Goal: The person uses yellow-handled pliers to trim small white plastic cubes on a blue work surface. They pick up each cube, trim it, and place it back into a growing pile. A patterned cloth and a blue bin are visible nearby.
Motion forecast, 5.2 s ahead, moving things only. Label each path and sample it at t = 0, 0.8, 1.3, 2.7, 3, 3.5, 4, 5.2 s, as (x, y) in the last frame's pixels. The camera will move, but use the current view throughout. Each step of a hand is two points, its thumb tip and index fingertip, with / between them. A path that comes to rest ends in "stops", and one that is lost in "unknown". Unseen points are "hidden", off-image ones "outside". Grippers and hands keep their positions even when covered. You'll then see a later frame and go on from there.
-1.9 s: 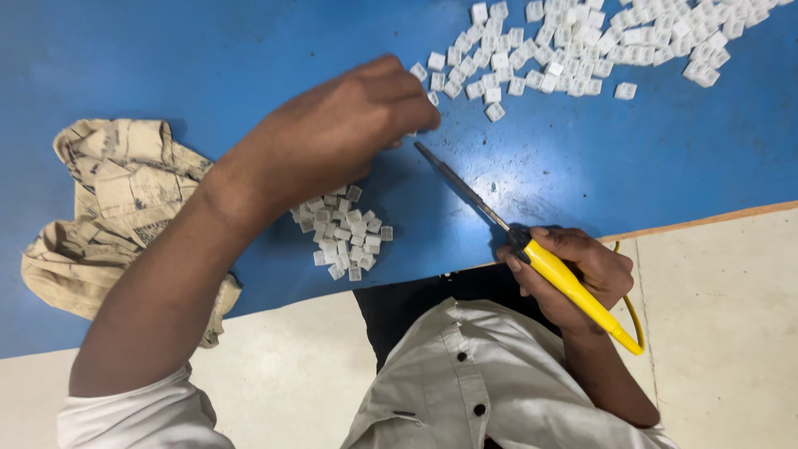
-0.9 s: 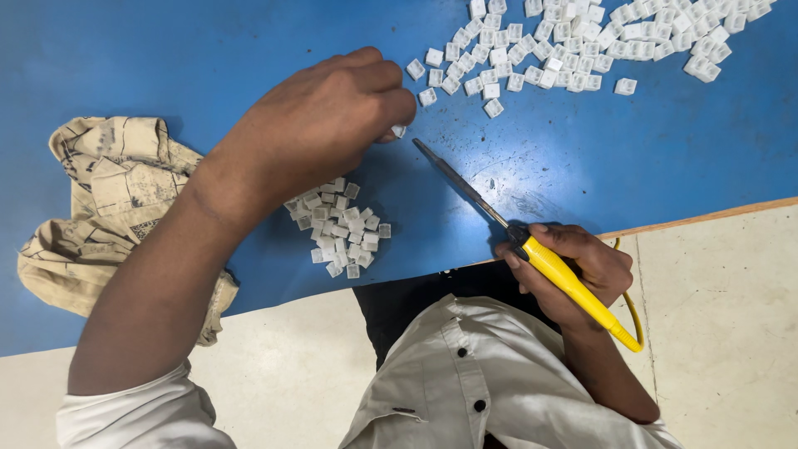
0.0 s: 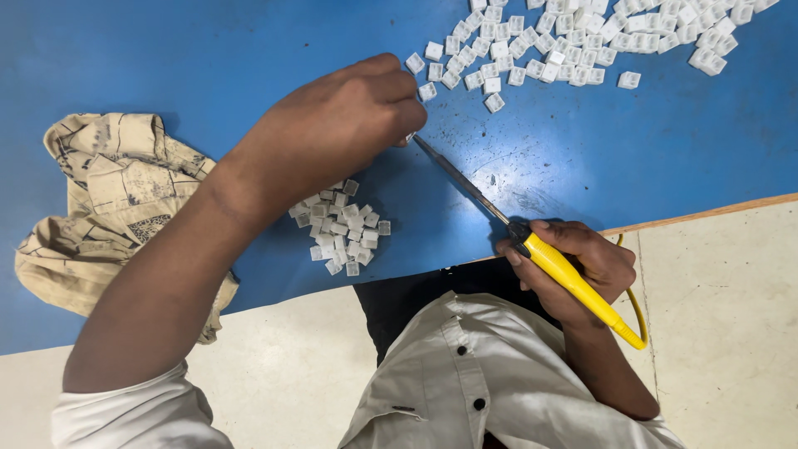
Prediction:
small white plastic cube: (410, 136) (412, 132) (399, 119) (464, 120) stops
left hand: (390, 131)/(399, 128) (395, 127)/(400, 125) (380, 126)/(380, 110) (383, 241)/(415, 227) (379, 205)/(385, 197) (405, 235)/(419, 197) (397, 178)/(387, 144) (367, 149)/(368, 153)

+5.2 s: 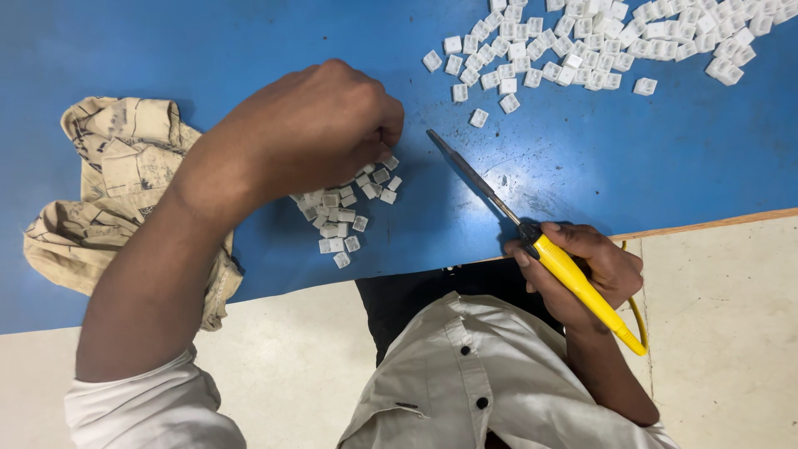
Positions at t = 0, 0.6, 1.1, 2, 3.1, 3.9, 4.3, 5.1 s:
small white plastic cube: hidden (404, 130) (417, 134) hidden (421, 129) (442, 81) stops
small white plastic cube: (390, 162) (390, 162) (390, 162) (390, 162) (390, 162) (391, 160) (395, 151) (404, 132)
left hand: (376, 144)/(377, 148) (385, 122)/(395, 123) (395, 129)/(407, 125) (401, 130)/(430, 117) (396, 121)/(403, 122) (393, 171)/(394, 141) (390, 157)/(382, 151) (390, 132)/(390, 129)

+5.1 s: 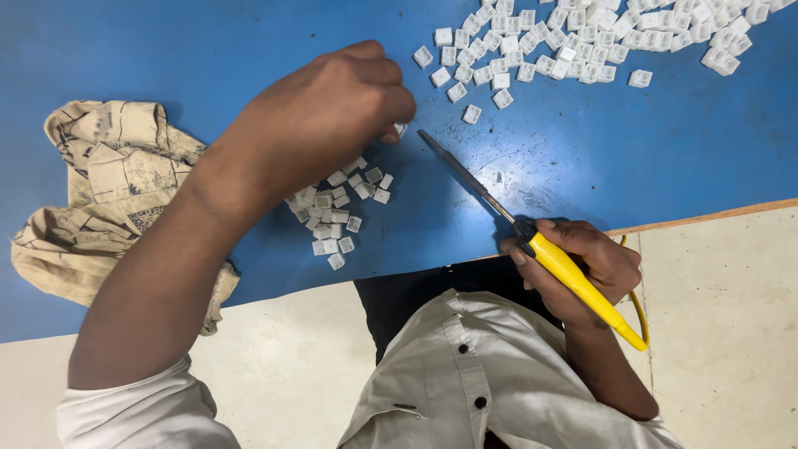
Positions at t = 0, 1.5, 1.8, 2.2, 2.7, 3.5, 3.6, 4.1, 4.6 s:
small white plastic cube: (400, 128) hidden (403, 124) (407, 125) (412, 126) (409, 102) (442, 97) stops
small white plastic cube: (387, 181) (387, 181) (387, 181) (387, 181) (387, 181) (387, 181) (387, 181) (394, 158) (402, 134)
left hand: (386, 129)/(387, 126) (406, 119)/(436, 101) (386, 125)/(392, 120) (389, 123)/(396, 123) (394, 124)/(394, 124) (379, 134)/(389, 117) (386, 146)/(390, 115) (395, 147)/(399, 145) (380, 128)/(387, 130)

